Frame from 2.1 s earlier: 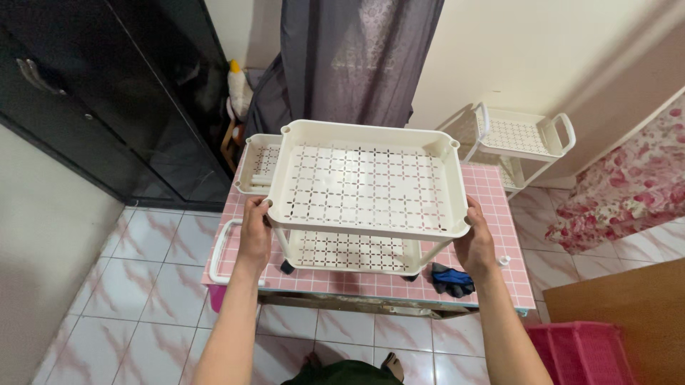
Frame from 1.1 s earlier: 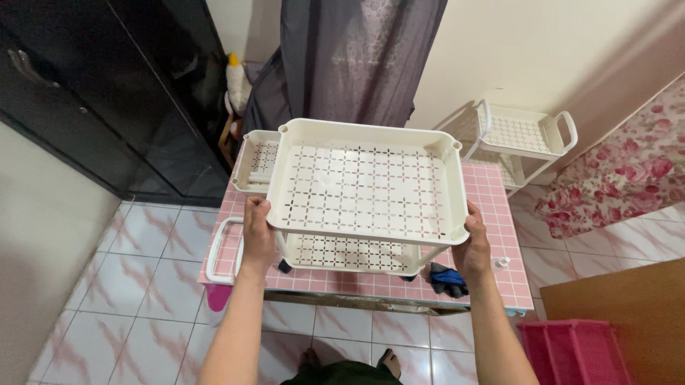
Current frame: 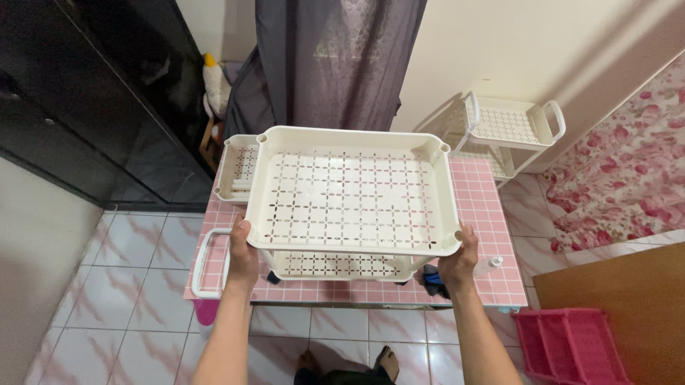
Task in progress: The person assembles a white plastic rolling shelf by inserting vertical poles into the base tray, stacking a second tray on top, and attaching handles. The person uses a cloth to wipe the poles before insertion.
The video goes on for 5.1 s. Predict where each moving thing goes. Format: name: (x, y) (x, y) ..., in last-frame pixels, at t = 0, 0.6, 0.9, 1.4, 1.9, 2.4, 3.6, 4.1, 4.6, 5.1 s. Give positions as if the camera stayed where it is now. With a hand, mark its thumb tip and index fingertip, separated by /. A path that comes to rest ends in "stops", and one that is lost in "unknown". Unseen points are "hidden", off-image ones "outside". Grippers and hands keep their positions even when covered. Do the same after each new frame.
white two-tier rolling cart without handles: (352, 205) (349, 210) (348, 211) (350, 209) (349, 204) (353, 203) (389, 213) (420, 204) (413, 178) (404, 175)
left hand: (243, 223)/(261, 213) (243, 224)/(264, 209) (243, 225)/(259, 209) (242, 224)/(255, 213) (237, 239)/(242, 216) (270, 246)/(254, 236) (288, 186)/(284, 178) (341, 138)/(342, 131) (360, 107)/(363, 104) (351, 108)/(358, 109)
right hand: (467, 228)/(446, 217) (456, 225)/(438, 222) (455, 228)/(440, 220) (459, 231)/(449, 218) (491, 215)/(461, 208) (449, 168)/(449, 151) (498, 220)/(495, 208) (511, 264)/(514, 247) (471, 251)/(475, 238) (452, 251)/(456, 244)

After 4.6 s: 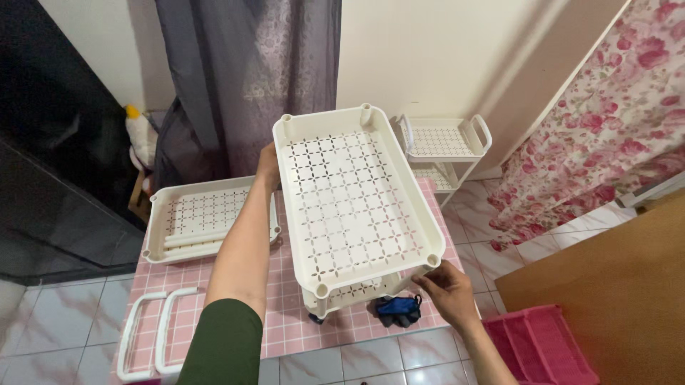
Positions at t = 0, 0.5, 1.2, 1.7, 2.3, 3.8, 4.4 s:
left hand: (293, 148)/(296, 145) (287, 149)/(295, 149) (327, 285)/(313, 263) (405, 281)/(407, 260) (397, 277)/(406, 263) (301, 270)/(303, 252) (286, 276)/(290, 262)
right hand: (418, 278)/(421, 264) (402, 281)/(404, 273) (425, 267)/(399, 259) (408, 262)/(391, 246) (412, 258)/(390, 247) (408, 256)/(391, 253) (431, 250)/(388, 243)

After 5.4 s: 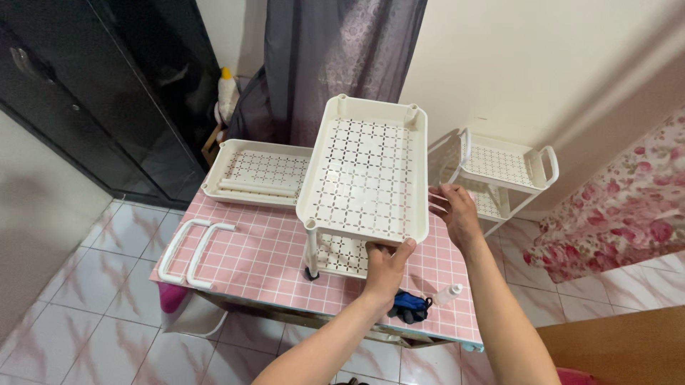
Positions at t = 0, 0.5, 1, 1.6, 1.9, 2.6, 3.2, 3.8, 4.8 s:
white two-tier rolling cart without handles: (363, 184) (376, 192) (401, 196) (394, 190) (393, 191) (393, 191) (394, 193) (390, 189) (388, 191)
left hand: (410, 242)/(390, 230) (358, 240)/(359, 227) (321, 195)/(333, 197) (316, 175)/(328, 179) (313, 177)/(324, 178) (309, 177)/(322, 182) (309, 183)/(313, 176) (329, 147)/(303, 148) (328, 152)/(305, 147)
right hand: (448, 188)/(443, 189) (474, 194)/(473, 190) (524, 202)/(487, 190) (491, 207)/(475, 196) (488, 210)/(471, 199) (494, 218)/(475, 208) (494, 219)/(477, 210) (475, 179)/(473, 192) (465, 183)/(486, 190)

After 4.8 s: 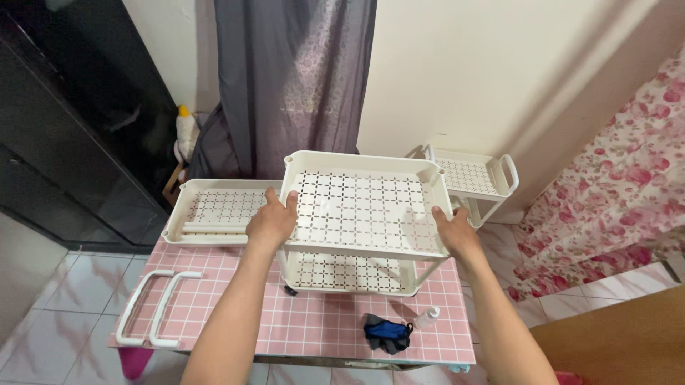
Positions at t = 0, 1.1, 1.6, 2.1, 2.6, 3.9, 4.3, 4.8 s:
left hand: (293, 194)/(268, 190) (298, 139)/(291, 163) (297, 145)/(293, 170) (294, 138)/(293, 157) (269, 198)/(270, 200) (261, 284)/(255, 269) (256, 304)/(241, 287) (184, 279)/(173, 262)
right hand: (435, 208)/(457, 211) (426, 142)/(430, 151) (423, 151)/(430, 159) (433, 142)/(432, 165) (464, 201)/(457, 201) (444, 275)/(455, 263) (346, 302)/(351, 291) (252, 280)/(256, 266)

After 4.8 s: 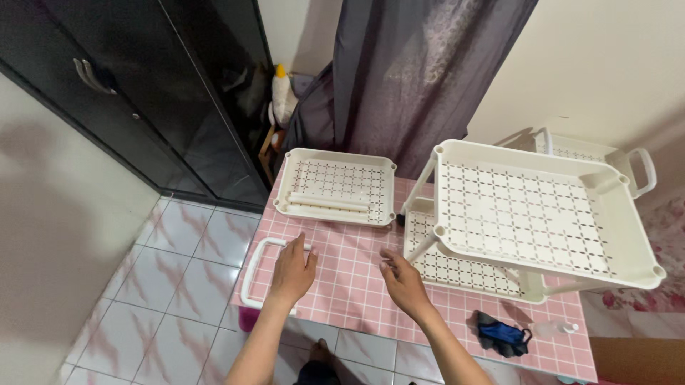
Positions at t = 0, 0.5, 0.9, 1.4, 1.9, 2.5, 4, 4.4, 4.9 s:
white plastic pole: hidden (323, 215) (321, 217) (330, 219) (369, 292) (408, 329) (417, 373) (422, 370) outside
blue and grey cloth: (501, 335) (501, 335) (501, 335) (501, 335) (501, 335) (483, 336) (474, 336) (427, 374) outside
left hand: (314, 253)/(301, 233) (290, 219)/(282, 206) (294, 218)/(285, 209) (297, 232)/(294, 220) (351, 310)/(349, 303) (400, 370)/(395, 365) outside/(399, 384) outside outside
right hand: (382, 265)/(382, 250) (365, 227)/(369, 215) (355, 224)/(364, 224) (364, 215)/(367, 205) (395, 294)/(403, 278) (485, 351)/(485, 326) (465, 353)/(471, 328) outside/(426, 362) outside

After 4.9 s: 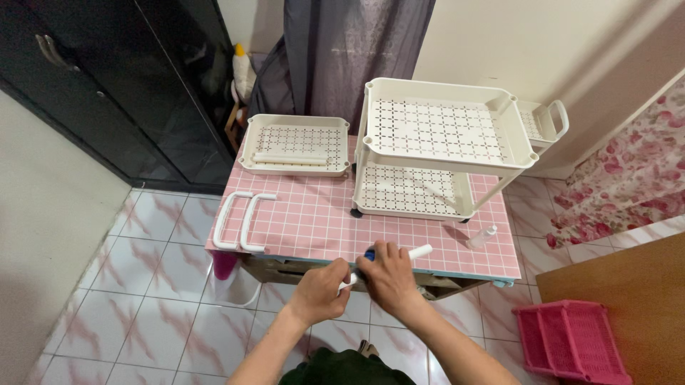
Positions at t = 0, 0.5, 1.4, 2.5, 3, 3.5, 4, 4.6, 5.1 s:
white plastic pole: (383, 268) (364, 232) (377, 234) (379, 233) (367, 238) (371, 235) (376, 250) (376, 231) (398, 196)
blue and grey cloth: (367, 260) (391, 266) (383, 232) (420, 203) (363, 254) (369, 236) (430, 203) (403, 227) hidden
left hand: (345, 287)/(345, 277) (343, 254)/(331, 238) (360, 270)/(360, 258) (357, 270)/(361, 259) (328, 238)/(363, 250) (322, 230)/(369, 249) (351, 257)/(368, 269) (365, 259)/(368, 249) (387, 233)/(387, 219)
right hand: (368, 272)/(360, 261) (377, 277)/(388, 272) (390, 247)/(375, 227) (418, 223)/(416, 196) (368, 274)/(358, 251) (378, 258)/(363, 237) (433, 219)/(431, 194) (398, 236)/(403, 222) (385, 226)/(383, 217)

